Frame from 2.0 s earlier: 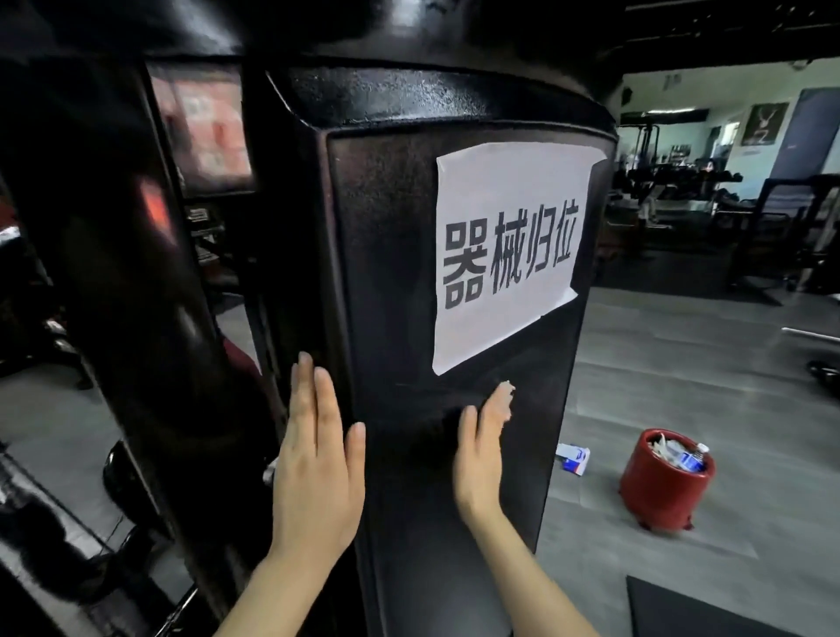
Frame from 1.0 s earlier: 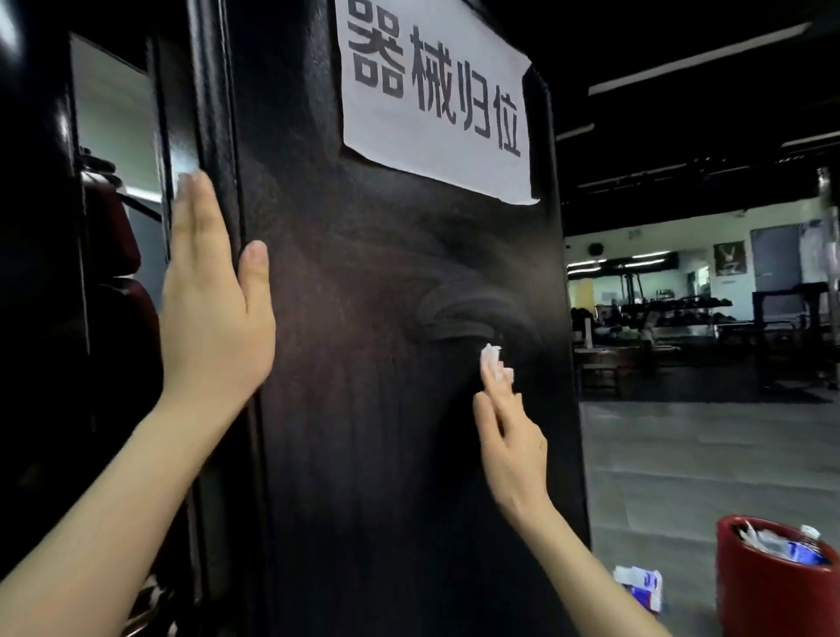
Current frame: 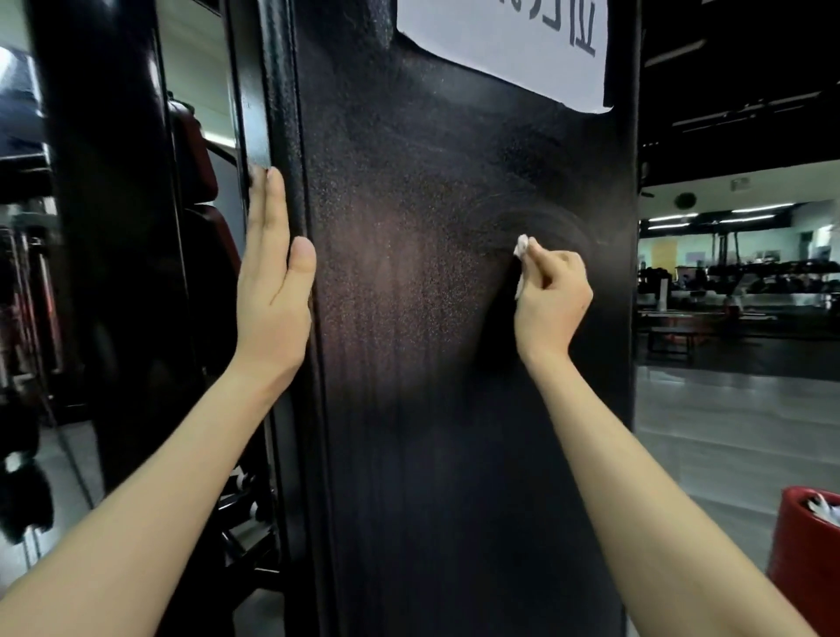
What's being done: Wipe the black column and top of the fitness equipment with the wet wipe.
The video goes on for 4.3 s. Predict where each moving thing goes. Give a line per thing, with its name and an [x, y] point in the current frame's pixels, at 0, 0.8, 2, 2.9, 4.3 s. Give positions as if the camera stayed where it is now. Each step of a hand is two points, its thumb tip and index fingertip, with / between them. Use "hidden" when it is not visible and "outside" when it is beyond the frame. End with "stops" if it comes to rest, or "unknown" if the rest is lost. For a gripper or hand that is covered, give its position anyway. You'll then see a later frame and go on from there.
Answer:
white wet wipe: [522, 248] [413, 175] [319, 199] [469, 335] [608, 311]
left hand: [306, 236]/[273, 174] [286, 252]/[273, 173] [295, 237]/[271, 171] [405, 281]/[410, 229] [459, 274]/[469, 241]
right hand: [530, 253]/[527, 244] [441, 174]/[420, 162] [344, 191]/[320, 189] [494, 332]/[472, 306] [612, 317]/[606, 307]

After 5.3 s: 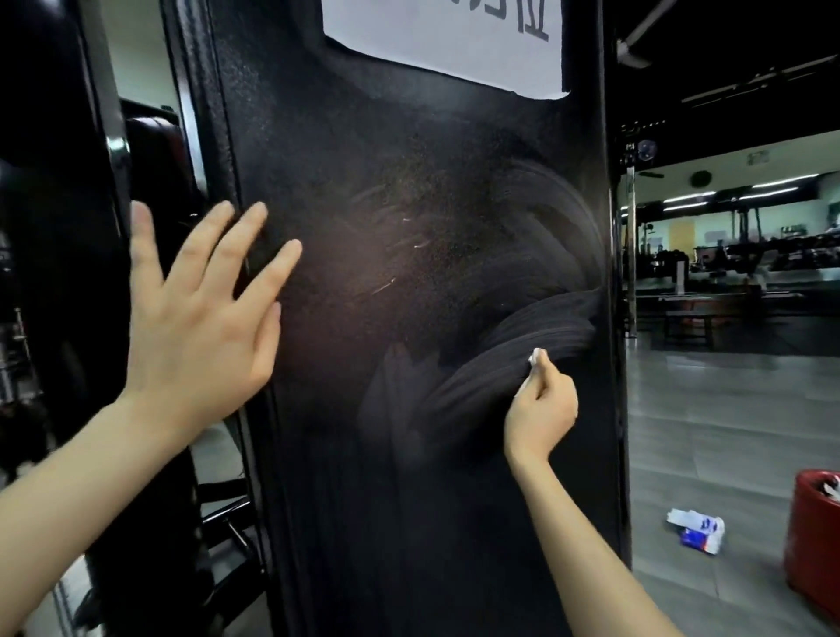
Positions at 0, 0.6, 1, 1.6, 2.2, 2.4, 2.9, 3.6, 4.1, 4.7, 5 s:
white wet wipe: [535, 359] [347, 410] [298, 374] [400, 569] [399, 586] [450, 475] [426, 457] [346, 542] [484, 497] [554, 488] [582, 403]
left hand: [275, 292]/[283, 237] [272, 360]/[219, 296] [255, 433]/[232, 373] outside/[370, 568] [348, 562]/[358, 576] [299, 528]/[308, 537] [292, 489]/[259, 440] [297, 483]/[261, 433] [294, 479]/[298, 433] [441, 415]/[451, 375] [439, 416]/[456, 377]
right hand: [540, 360]/[529, 347] [355, 409]/[345, 396] [310, 376]/[290, 360] [398, 572]/[390, 533] [418, 579]/[419, 560] [463, 491]/[459, 495] [438, 487]/[433, 454] [328, 601]/[348, 528] [456, 529]/[489, 490] [530, 503]/[548, 486] [567, 416]/[580, 394]

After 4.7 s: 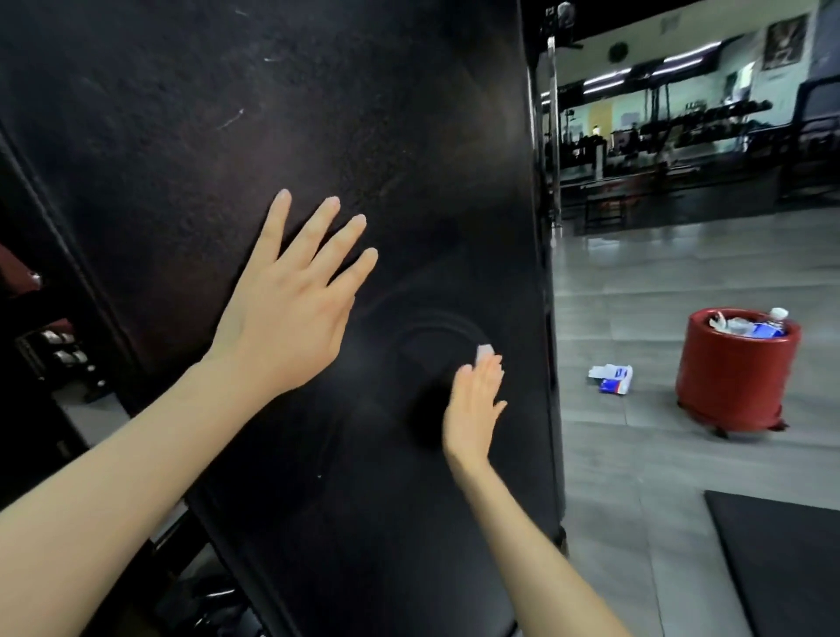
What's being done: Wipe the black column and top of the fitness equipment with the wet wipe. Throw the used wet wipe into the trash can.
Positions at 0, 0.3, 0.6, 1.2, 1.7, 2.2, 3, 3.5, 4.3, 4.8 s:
white wet wipe: [486, 355] [508, 267] [440, 260] [537, 214] [537, 331] [501, 327] [443, 407] [369, 492] [331, 557] [470, 620]
left hand: [348, 290]/[356, 244] [347, 292]/[361, 247] [349, 293]/[361, 247] [398, 253]/[408, 219] [426, 247]/[433, 213] [393, 317]/[413, 279] [369, 402]/[390, 356] [254, 478]/[285, 425] [230, 558]/[246, 505] outside/[428, 606]
right hand: [463, 373]/[481, 355] [494, 282]/[505, 260] [419, 305]/[442, 249] [526, 230]/[529, 215] [522, 349]/[535, 326] [489, 353]/[498, 318] [430, 446]/[440, 395] [364, 532]/[371, 472] [335, 597]/[324, 546] outside/[462, 627]

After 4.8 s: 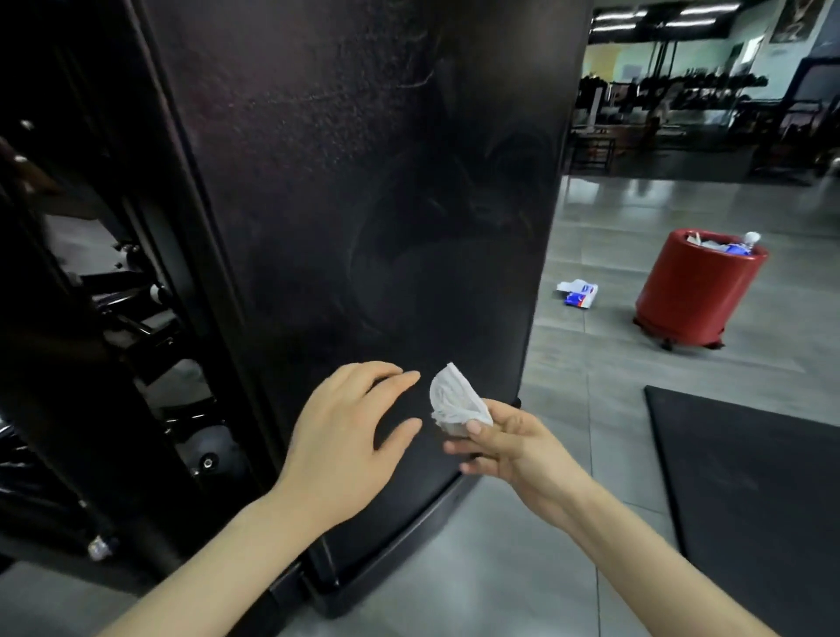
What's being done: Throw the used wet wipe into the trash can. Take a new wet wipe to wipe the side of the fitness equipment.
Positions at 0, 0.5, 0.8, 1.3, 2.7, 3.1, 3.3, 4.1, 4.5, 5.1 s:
white wet wipe: [455, 401] [535, 405] [693, 351] outside [763, 113] hidden hidden hidden hidden hidden
left hand: [419, 413]/[419, 373] [523, 416]/[530, 404] [676, 340]/[708, 335] outside [754, 114]/[759, 97] [675, 173]/[675, 167] [636, 201]/[635, 202] [567, 288]/[564, 292] [575, 254]/[578, 252] [586, 284]/[574, 287]
right hand: [457, 422]/[445, 409] [530, 408]/[533, 403] [683, 356]/[664, 357] outside [774, 111]/[766, 114] [730, 176]/[713, 185] [676, 189]/[669, 197] [578, 285]/[573, 287] [591, 256]/[591, 255] [585, 282]/[582, 285]

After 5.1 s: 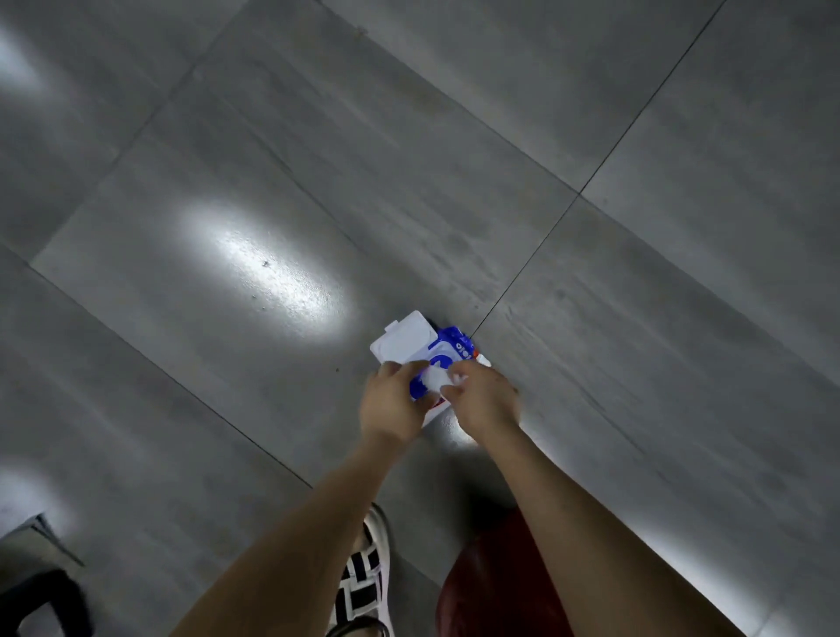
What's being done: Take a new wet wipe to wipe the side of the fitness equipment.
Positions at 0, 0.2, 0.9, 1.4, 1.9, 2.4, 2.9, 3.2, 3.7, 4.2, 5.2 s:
left hand: [438, 392]/[423, 362] [430, 403]/[414, 363] outside unknown
right hand: [445, 380]/[449, 366] [470, 371]/[462, 375] unknown

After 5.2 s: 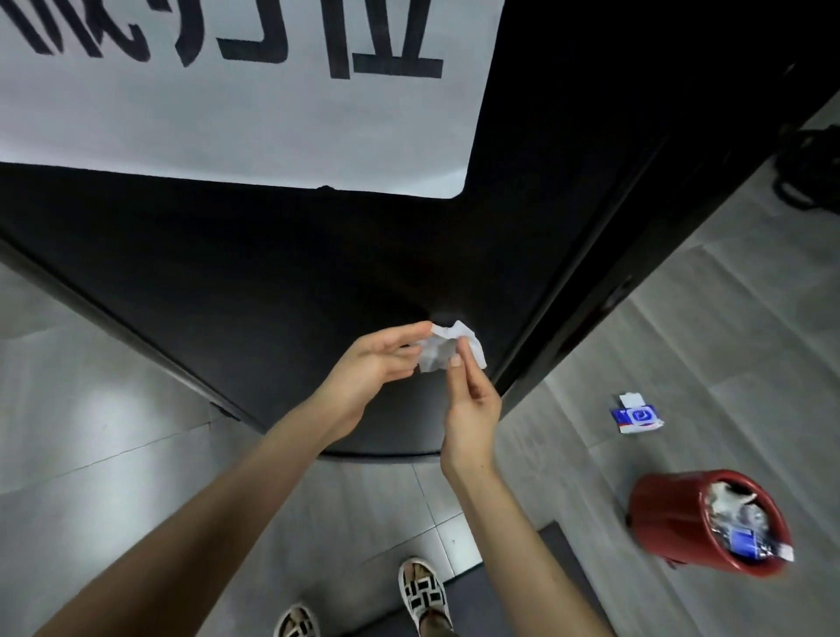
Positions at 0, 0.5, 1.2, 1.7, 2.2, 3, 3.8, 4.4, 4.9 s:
white wet wipe: [450, 347] [468, 337] [503, 324] [485, 320] [455, 330] [354, 355] [252, 370] [277, 398] [304, 417]
left hand: [413, 357]/[434, 321] [347, 362]/[382, 341] [351, 342]/[367, 319] [333, 350]/[341, 327] [320, 351]/[329, 330] [233, 378]/[243, 361] [184, 376]/[178, 352] [201, 397]/[192, 374] [239, 420]/[237, 401]
right hand: [456, 360]/[462, 336] [431, 345]/[456, 320] [473, 323]/[495, 297] [452, 321]/[478, 290] [416, 335]/[433, 300] [336, 361]/[328, 336] [249, 392]/[228, 369] [279, 419]/[263, 397] [301, 434]/[288, 415]

